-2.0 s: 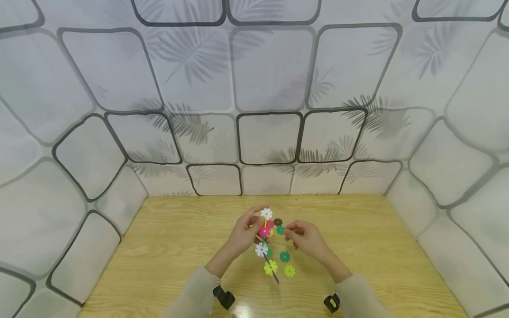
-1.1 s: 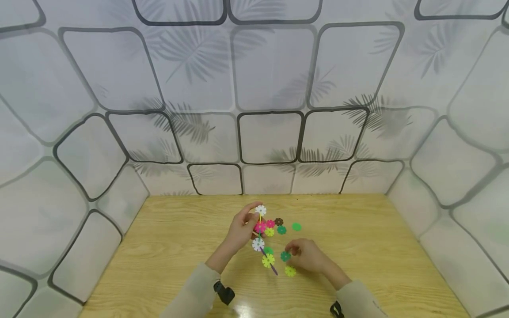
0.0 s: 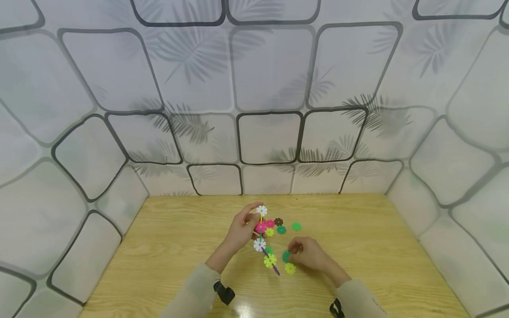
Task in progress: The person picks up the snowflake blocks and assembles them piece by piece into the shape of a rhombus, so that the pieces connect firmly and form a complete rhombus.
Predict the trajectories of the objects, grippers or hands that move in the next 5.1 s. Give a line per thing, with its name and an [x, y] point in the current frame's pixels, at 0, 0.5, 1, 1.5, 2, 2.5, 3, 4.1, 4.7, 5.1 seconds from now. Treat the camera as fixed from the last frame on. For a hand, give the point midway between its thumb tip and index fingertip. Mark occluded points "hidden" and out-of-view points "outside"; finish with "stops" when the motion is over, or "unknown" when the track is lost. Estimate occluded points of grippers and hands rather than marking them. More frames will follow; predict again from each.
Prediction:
multicolored snowflake block assembly: [261, 237] [261, 237] [261, 238] [263, 240] [265, 241] [266, 242] [267, 242] stops
dark green snowflake block: [286, 256] [288, 253] [288, 241] [285, 232] [282, 227] [279, 223] [276, 221] stops
left hand: [262, 208] [261, 207] [262, 209] [264, 210] [266, 211] [268, 212] stops
right hand: [287, 255] [288, 251] [288, 240] [287, 232] [283, 227] [279, 224] [277, 223] [276, 227] [276, 224] [274, 223]

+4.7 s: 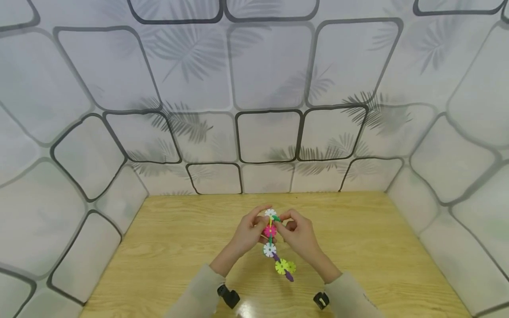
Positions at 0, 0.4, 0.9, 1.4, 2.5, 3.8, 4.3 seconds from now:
multicolored snowflake block assembly: [270, 241] [270, 242] [267, 242] [261, 238] stops
yellow snowflake block: [291, 267] [291, 267] [291, 267] [291, 267] [290, 266] [290, 259] [290, 248]
right hand: [275, 223] [274, 222] [274, 223] [283, 242] [289, 265] [287, 257] [288, 247]

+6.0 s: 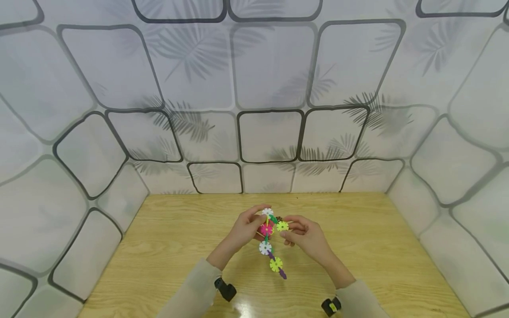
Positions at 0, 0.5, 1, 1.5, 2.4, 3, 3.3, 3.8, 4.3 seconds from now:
left hand: [269, 210] [270, 210] [271, 212] [271, 212] [271, 210] [270, 211] [271, 215] [274, 219] [275, 222]

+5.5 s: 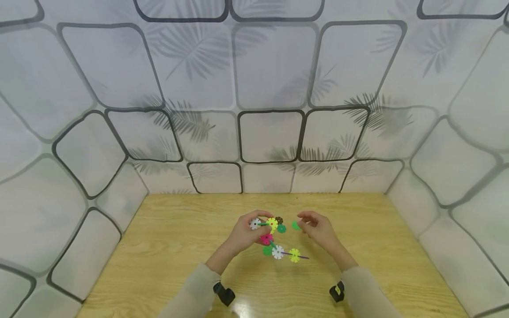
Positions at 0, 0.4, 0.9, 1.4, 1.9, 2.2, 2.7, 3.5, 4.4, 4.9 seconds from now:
light green snowflake block: [296, 225] [296, 225] [296, 225] [296, 225] [296, 225] [296, 226] [296, 226] [288, 221] [283, 222] [281, 221]
right hand: [298, 219] [299, 222] [299, 224] [298, 225] [297, 225] [296, 227] [297, 227] [289, 223] [284, 222] [281, 223]

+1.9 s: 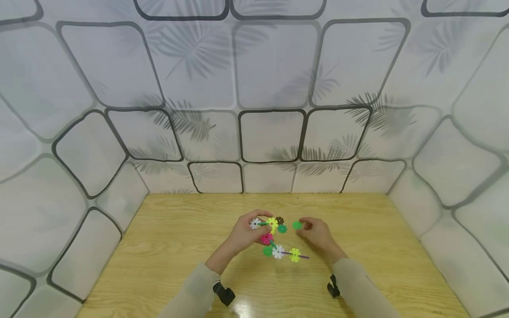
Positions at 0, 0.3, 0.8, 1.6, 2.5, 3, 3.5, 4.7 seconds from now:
light green snowflake block: [297, 225] [297, 226] [297, 227] [289, 222] [284, 222] [281, 222] [279, 223] [280, 227]
right hand: [297, 226] [296, 227] [298, 227] [290, 223] [285, 223] [282, 223] [280, 225] [282, 230]

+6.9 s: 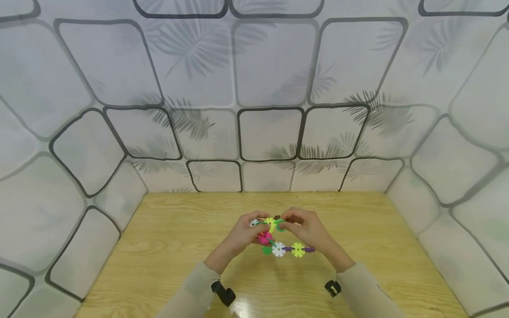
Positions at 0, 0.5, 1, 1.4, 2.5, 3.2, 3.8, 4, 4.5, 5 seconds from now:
light green snowflake block: [279, 222] [279, 221] [278, 223] [276, 224] [272, 224] stops

